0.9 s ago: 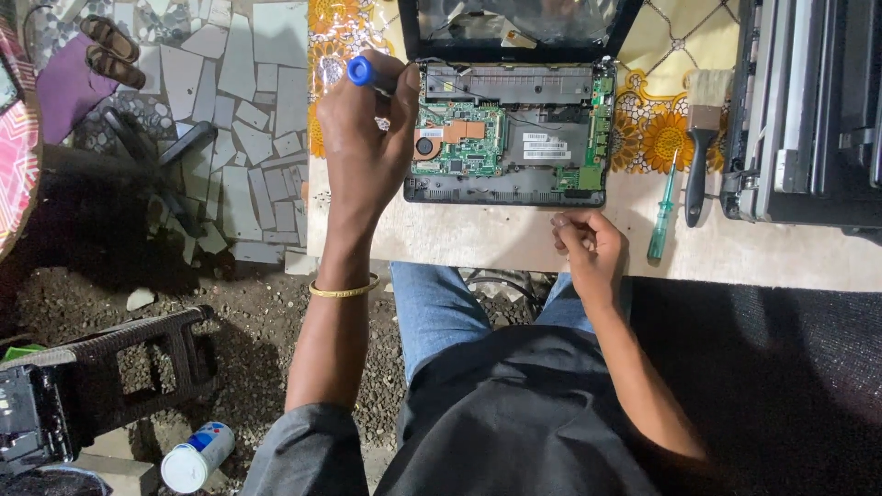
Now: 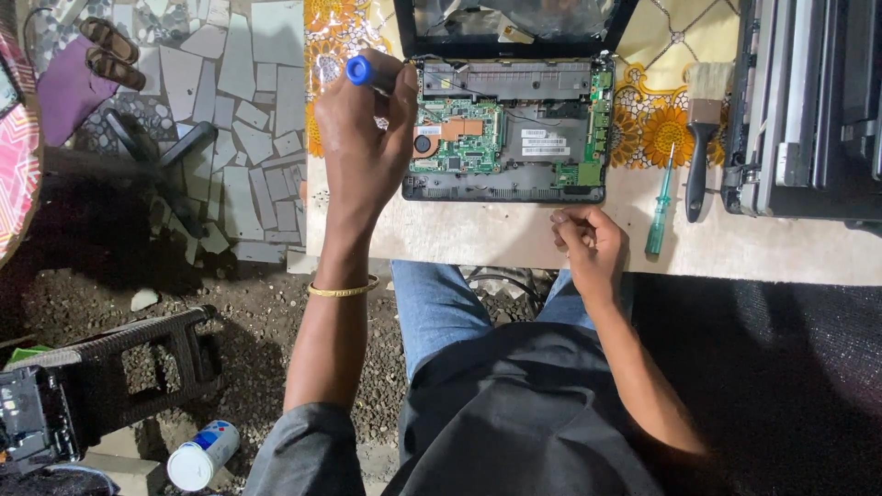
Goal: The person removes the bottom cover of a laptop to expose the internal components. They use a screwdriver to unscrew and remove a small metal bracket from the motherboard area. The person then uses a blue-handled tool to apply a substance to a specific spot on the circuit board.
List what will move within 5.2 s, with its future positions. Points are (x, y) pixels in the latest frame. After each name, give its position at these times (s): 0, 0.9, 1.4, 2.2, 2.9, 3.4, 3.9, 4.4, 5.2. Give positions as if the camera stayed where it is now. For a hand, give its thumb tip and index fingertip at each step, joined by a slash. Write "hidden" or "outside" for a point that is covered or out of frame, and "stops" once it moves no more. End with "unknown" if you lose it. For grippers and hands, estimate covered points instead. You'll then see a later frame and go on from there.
screwdriver with black handle and blue cap: (386, 83) (402, 81) (412, 80) (423, 53) (436, 48) (424, 35) (425, 43) (423, 58) (382, 56)
left hand: (411, 72)/(408, 95) (399, 92)/(407, 101) (437, 92)/(428, 98) (465, 63)/(444, 48) (455, 72)/(445, 12) (439, 58)/(437, 45) (438, 62)/(431, 42) (437, 68)/(437, 63) (418, 56)/(410, 63)
right hand: (560, 217)/(556, 220) (370, 58)/(361, 41) (401, 39)/(398, 46) (415, 13)/(424, 10) outside (426, 17)/outside (403, 39)/(396, 3) (395, 64)/(392, 28) (479, 93)/(471, 74)

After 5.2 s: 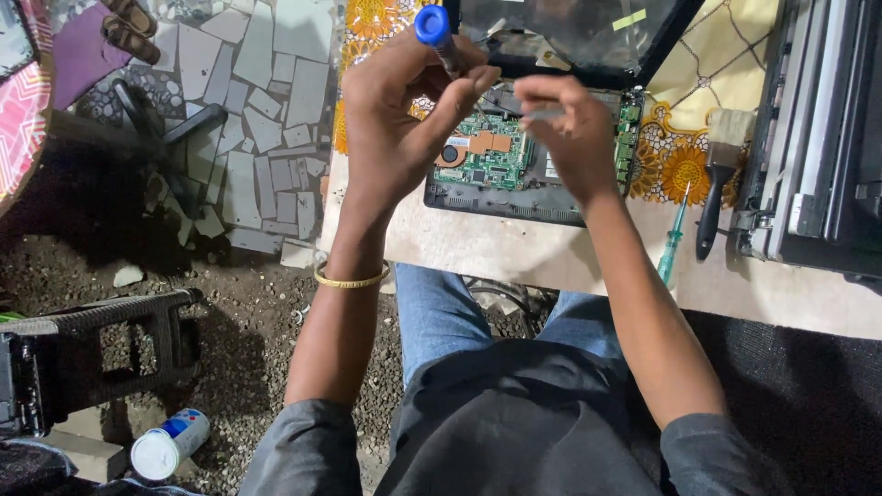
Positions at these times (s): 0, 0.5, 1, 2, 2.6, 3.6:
screwdriver with black handle and blue cap: (453, 66) (473, 78) (457, 90) (365, 231) (394, 255) (401, 255)
left hand: (490, 71)/(479, 76) (515, 86)/(506, 93) (485, 89)/(478, 90) (365, 220)/(382, 219) (384, 273)/(383, 255) (341, 294)/(367, 263)
right hand: (521, 112)/(515, 93) (516, 141)/(513, 138) (660, 165)/(650, 155) (547, 184)/(543, 175) (528, 187)/(524, 180) (522, 194)/(525, 183)

